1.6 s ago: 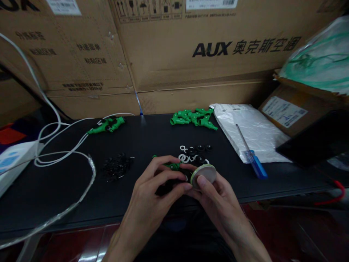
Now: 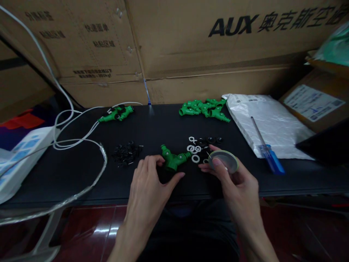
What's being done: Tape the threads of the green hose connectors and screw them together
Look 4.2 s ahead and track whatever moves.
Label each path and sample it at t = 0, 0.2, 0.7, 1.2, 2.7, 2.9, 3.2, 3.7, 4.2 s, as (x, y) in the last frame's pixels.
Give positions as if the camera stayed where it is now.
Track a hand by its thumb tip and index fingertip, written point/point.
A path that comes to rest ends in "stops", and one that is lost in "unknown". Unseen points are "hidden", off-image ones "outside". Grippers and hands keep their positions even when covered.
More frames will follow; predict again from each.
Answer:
green Y-shaped hose connector: (173, 161) (171, 157) (157, 159) (157, 175) (159, 180) stops
round metal pin badge: (224, 162) (228, 166) (197, 171) (187, 168) (187, 171) (186, 173) (185, 171) (187, 167) (187, 166)
white ring washer: hidden hidden (156, 162) (160, 170) (166, 175) (167, 175) (167, 176) (166, 178) (164, 179)
left hand: (177, 172)/(163, 162) (167, 165)/(161, 159) (161, 170)/(155, 154) (161, 177)/(161, 161) (165, 181)/(167, 166) (165, 181)/(168, 166) (166, 182)/(168, 168) stops
right hand: (213, 159)/(211, 148) (217, 163)/(214, 156) (186, 173)/(185, 178) (172, 173)/(178, 181) (179, 175)/(178, 178) (180, 177)/(178, 181) (179, 175)/(181, 182) (177, 174)/(181, 180) (173, 174)/(177, 178)

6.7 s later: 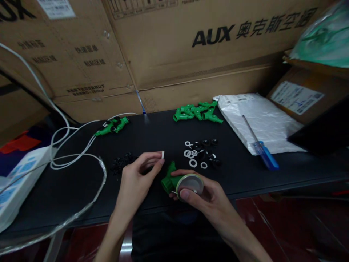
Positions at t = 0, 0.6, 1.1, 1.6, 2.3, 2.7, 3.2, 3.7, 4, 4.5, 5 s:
green Y-shaped hose connector: (172, 180) (175, 176) (181, 170) (169, 171) (153, 184) (154, 185) (156, 189) (157, 190) (157, 190) (155, 192) (154, 193)
round metal pin badge: (190, 186) (194, 186) (208, 189) (218, 181) (172, 162) (172, 163) (173, 167) (176, 169) (175, 170) (173, 173) (171, 176)
white ring washer: (162, 154) (184, 166) stops
left hand: (164, 161)/(163, 156) (168, 175)/(173, 167) (177, 180)/(181, 169) (171, 175)/(172, 164) (150, 171)/(159, 168) (152, 173)/(160, 170) (155, 175)/(159, 175) (156, 174)/(156, 181) (155, 174)/(156, 181) (152, 175)/(157, 176) (150, 174)/(157, 169)
right hand: (179, 192)/(173, 177) (184, 191)/(175, 173) (195, 189)/(190, 169) (208, 177)/(205, 186) (161, 167)/(163, 170) (159, 170)/(162, 170) (159, 174)/(163, 175) (164, 172)/(167, 179) (163, 173)/(166, 179) (160, 174)/(162, 179) (160, 177)/(159, 181)

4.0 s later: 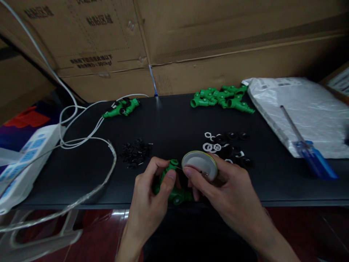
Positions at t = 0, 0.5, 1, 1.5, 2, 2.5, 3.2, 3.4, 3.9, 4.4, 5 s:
green Y-shaped hose connector: (174, 187) (172, 189) (171, 190) (168, 188) (167, 189) (165, 189) (167, 195) (166, 194) (167, 192) (159, 187) (188, 194)
round metal pin badge: (200, 167) (195, 171) (194, 173) (194, 179) (193, 180) (189, 178) (192, 178) (192, 179) (191, 177) (183, 197) (220, 189)
left hand: (172, 169)/(172, 176) (169, 169)/(174, 171) (166, 168)/(174, 162) (163, 171)/(170, 171) (163, 174)/(170, 174) (163, 171)/(175, 161) (163, 175)/(172, 167) (164, 173)/(173, 169) (165, 168)/(173, 168) (151, 154)/(159, 159) (171, 152)/(172, 170)
right hand: (184, 169)/(186, 176) (180, 170)/(181, 176) (179, 174)/(178, 178) (178, 180)/(185, 189) (175, 178)/(175, 185) (172, 178)/(171, 183) (174, 181)/(169, 183) (173, 180)/(170, 184) (174, 178)/(174, 184) (166, 206)/(162, 194) (206, 193)/(194, 182)

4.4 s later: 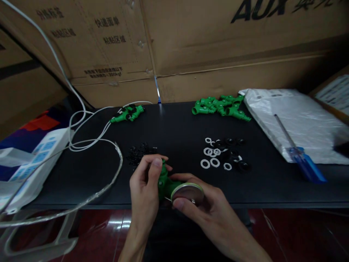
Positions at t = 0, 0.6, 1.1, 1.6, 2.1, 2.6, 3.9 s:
green Y-shaped hose connector: (165, 186) (191, 193) (221, 185) (221, 179) (190, 173) (189, 179) (179, 206)
round metal pin badge: (188, 194) (220, 188) (257, 190) (260, 188) (230, 179) (223, 173) (235, 168)
left hand: (159, 156)/(165, 161) (176, 154)/(176, 171) (202, 151)/(203, 150) (208, 168)/(210, 148) (193, 183)/(197, 160) (195, 180)/(198, 161) (182, 175)/(177, 169)
right hand: (173, 202)/(169, 192) (208, 191)/(197, 183) (248, 188)/(232, 183) (251, 185)/(235, 177) (221, 178)/(210, 172) (212, 171)/(206, 170) (200, 178)/(209, 188)

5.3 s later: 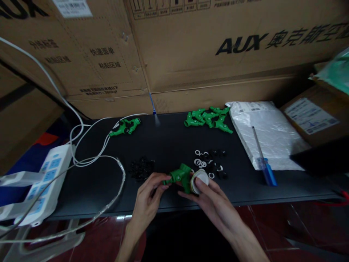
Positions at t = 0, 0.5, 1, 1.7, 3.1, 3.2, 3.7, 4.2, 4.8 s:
green Y-shaped hose connector: (182, 177) (185, 172) (184, 174) (188, 170) (217, 178) (218, 178) (218, 178) (218, 179) (214, 177)
round metal pin badge: (200, 181) (192, 183) (192, 187) (199, 183) (238, 194) (239, 195) (239, 195) (237, 195) (234, 195)
left hand: (164, 183)/(170, 179) (171, 177)/(173, 169) (172, 178)/(173, 174) (172, 177)/(171, 170) (190, 169)/(194, 156) (187, 164)/(188, 153) (191, 158)/(194, 155) (190, 160)/(195, 154) (195, 173)/(198, 168)
right hand: (196, 181)/(191, 176) (185, 181)/(182, 185) (183, 184)/(181, 191) (191, 178)/(185, 183) (227, 188)/(219, 191) (228, 189)/(219, 192) (228, 189)/(220, 193) (226, 190)/(219, 192) (224, 190)/(217, 192)

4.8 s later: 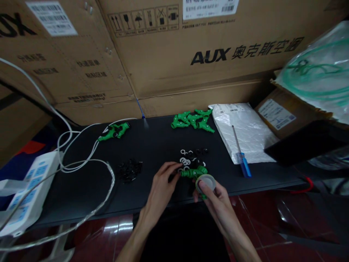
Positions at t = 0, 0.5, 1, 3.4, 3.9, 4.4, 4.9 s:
green Y-shaped hose connector: (196, 173) (180, 160) (174, 138) hidden hidden hidden hidden
round metal pin badge: (206, 185) (205, 185) (225, 188) (212, 166) hidden hidden hidden
blue-handled screwdriver: (241, 156) (241, 156) (241, 156) hidden (179, 152) (177, 153) (154, 166)
green Y connector with black valves: (122, 130) (122, 130) (122, 130) (157, 182) (162, 182) stops
left hand: (177, 171)/(181, 166) (170, 154)/(170, 150) (172, 125)/(173, 124) (158, 186)/(158, 171) (170, 182)/(171, 172) (170, 182)/(170, 174) (168, 182)/(169, 175)
right hand: (200, 183)/(196, 187) (199, 183)/(191, 182) (219, 184)/(211, 184) unknown

